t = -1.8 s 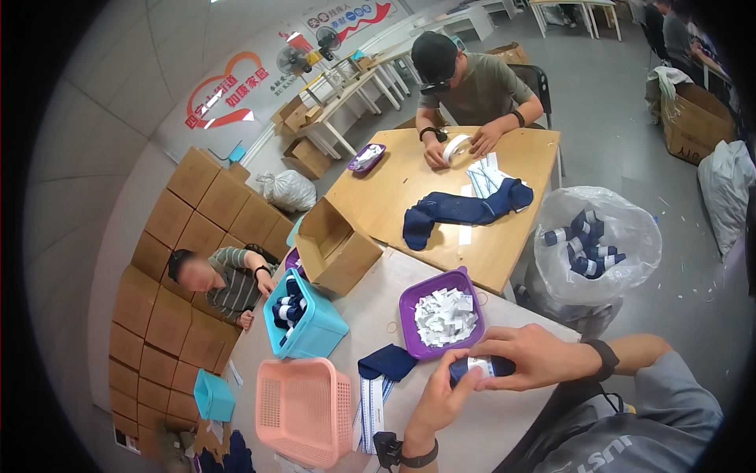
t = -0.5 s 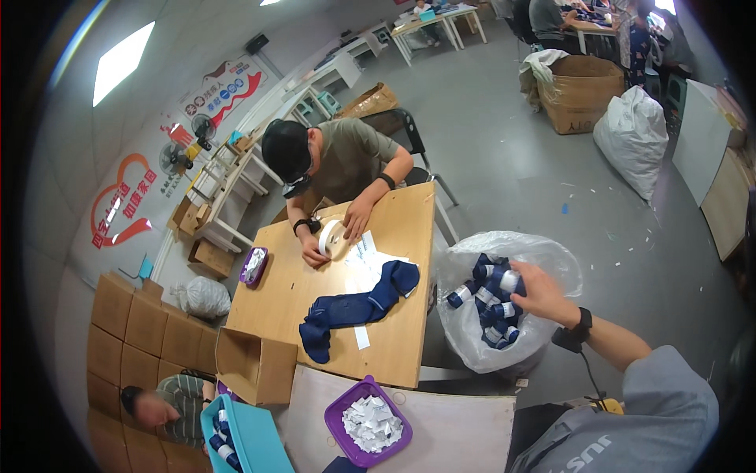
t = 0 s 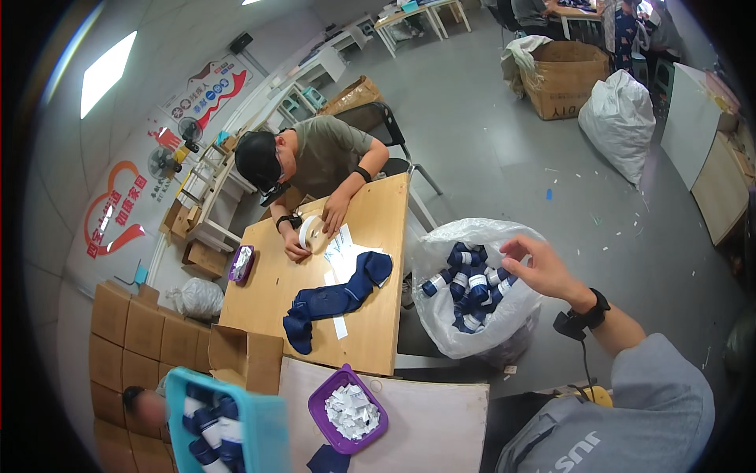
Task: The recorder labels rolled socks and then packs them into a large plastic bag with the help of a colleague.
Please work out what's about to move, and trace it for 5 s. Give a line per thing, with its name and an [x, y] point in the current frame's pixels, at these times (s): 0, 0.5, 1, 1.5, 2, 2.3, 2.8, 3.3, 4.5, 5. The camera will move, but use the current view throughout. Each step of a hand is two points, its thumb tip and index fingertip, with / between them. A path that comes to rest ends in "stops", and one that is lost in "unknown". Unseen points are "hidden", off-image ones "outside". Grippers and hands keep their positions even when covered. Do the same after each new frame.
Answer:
large turquoise plastic bin: [227, 426] [518, 355] [507, 259] [494, 231] [504, 230] [507, 233] [502, 232] [492, 215] [458, 208] [455, 223]
large clear plastic bag of socks: [477, 290] [477, 290] [478, 317] [474, 300] [472, 292] [480, 297] [478, 291] [467, 286] [471, 297] [472, 303]
left hand: outside [415, 392]/[409, 357] [447, 309]/[432, 326] [428, 313]/[421, 324] [428, 308]/[424, 308] [426, 299]/[429, 301] [425, 296]/[426, 275] [423, 298]/[415, 272] [404, 295]/[393, 279] [399, 304]/[390, 291]
right hand: [505, 263]/[506, 253] [532, 271]/[524, 257] [563, 227]/[561, 218] [557, 215]/[561, 211] [552, 221]/[558, 220] [550, 227]/[558, 225] [533, 229]/[543, 226] [491, 239]/[496, 231] [508, 249]/[514, 244] [515, 259]/[522, 257]

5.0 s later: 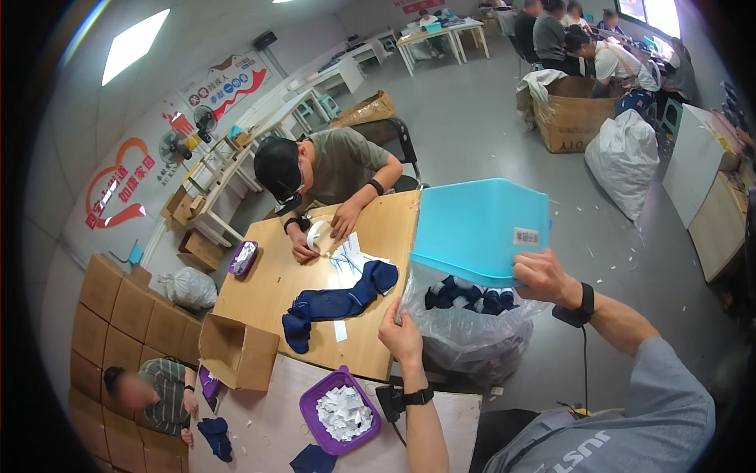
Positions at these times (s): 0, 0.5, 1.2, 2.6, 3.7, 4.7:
large turquoise plastic bin: [482, 231] [501, 212] [558, 238] [559, 258] [550, 260] [321, 383]
large clear plastic bag of socks: [472, 317] [478, 310] [476, 302] [466, 308] [463, 303] [481, 295]
left hand: [403, 311]/[396, 298] [405, 318]/[398, 306] [468, 314]/[461, 321] [451, 314]/[443, 312] [447, 309]/[445, 302] outside
right hand: [519, 277]/[525, 275] [558, 235]/[564, 236] [601, 269]/[614, 273] [603, 283]/[614, 284] [601, 277]/[605, 270] [492, 309]/[491, 305]

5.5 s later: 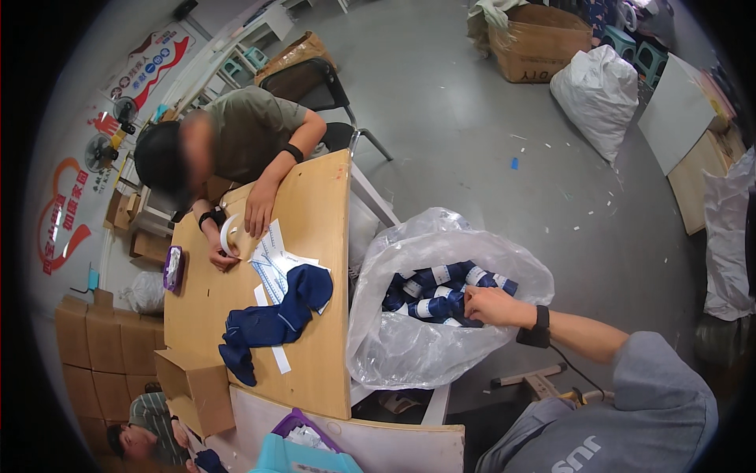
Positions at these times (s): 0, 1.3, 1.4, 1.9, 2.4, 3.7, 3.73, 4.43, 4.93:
large turquoise plastic bin: [304, 459] outside outside outside outside outside stops
large clear plastic bag of socks: [445, 302] [441, 316] [445, 315] [445, 315] [436, 314] [437, 350] [440, 346] [460, 355] [474, 354]
left hand: outside outside outside outside outside [464, 394]/[495, 391] [463, 391]/[491, 388] [489, 387]/[501, 393] [529, 408]/[526, 419]
right hand: [472, 318]/[469, 317] [418, 333]/[421, 309] [438, 359]/[439, 339] [442, 350]/[449, 333] [463, 305]/[471, 280] [505, 309]/[512, 323] [500, 312]/[508, 327] [545, 332]/[561, 343] [575, 286]/[582, 279]

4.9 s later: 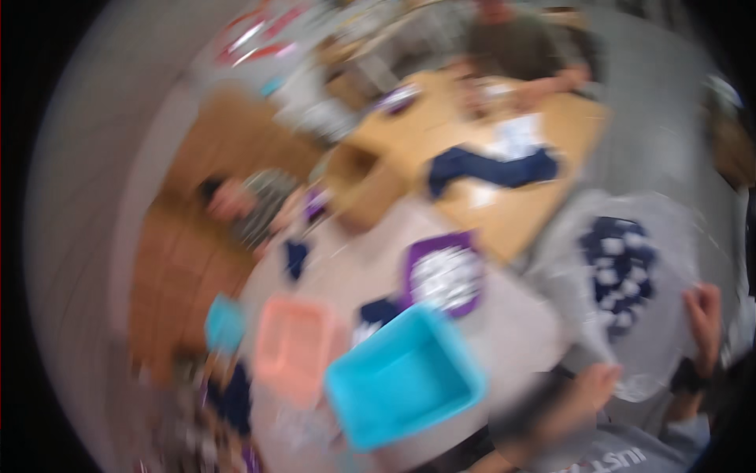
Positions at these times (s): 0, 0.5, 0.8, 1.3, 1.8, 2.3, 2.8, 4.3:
large clear plastic bag of socks: [617, 284] [598, 266] stops
left hand: [616, 364]/[599, 381] [467, 435]/[477, 445] outside [367, 446]/[378, 463] outside outside unknown
right hand: [689, 298]/[695, 297] [636, 298]/[638, 294] [553, 398]/[557, 392] [520, 431]/[529, 420] [503, 467]/[514, 451] outside outside outside

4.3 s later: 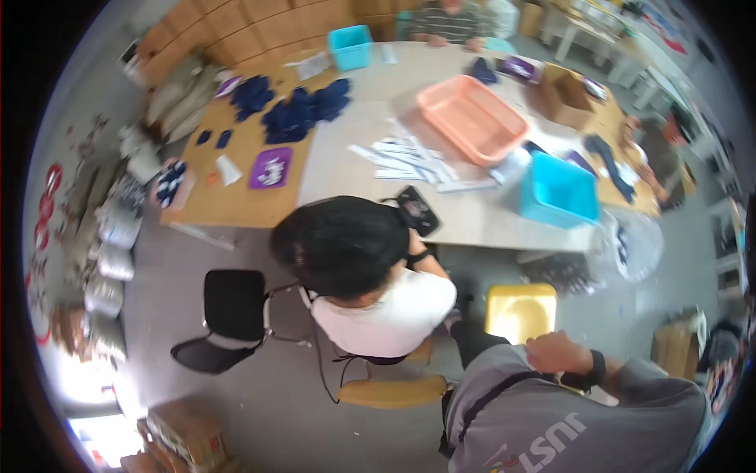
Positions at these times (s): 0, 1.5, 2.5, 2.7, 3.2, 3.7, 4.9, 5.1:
right hand: [531, 359]/[540, 352] [517, 366]/[520, 363] [499, 428]/[501, 426] [529, 410]/[535, 409] [462, 389]/[466, 390] [355, 469]/[363, 468] [134, 347]/[141, 348] [124, 315]/[129, 316]

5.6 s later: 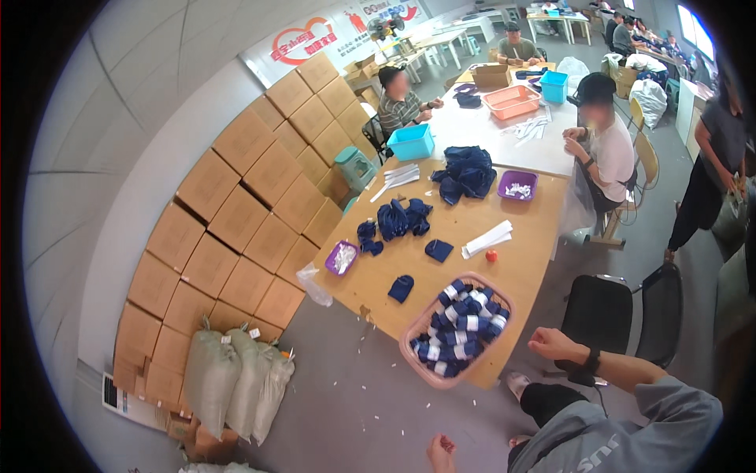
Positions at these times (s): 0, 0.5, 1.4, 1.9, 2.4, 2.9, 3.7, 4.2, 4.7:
pink basket of rolled socks: [458, 330] [460, 335] [626, 398] [739, 336] hidden [742, 198] [687, 102] [645, 69] [613, 57]
left hand: [438, 436]/[443, 439] [436, 396]/[432, 395] [533, 387]/[533, 387] [674, 348]/[671, 344] [716, 273]/[707, 276] [714, 218]/[712, 228] [667, 124]/[667, 124] [646, 99]/[645, 100] [626, 86]/[624, 88]
right hand: [531, 345]/[535, 342] [495, 302]/[505, 312] [659, 417]/[650, 420] unknown

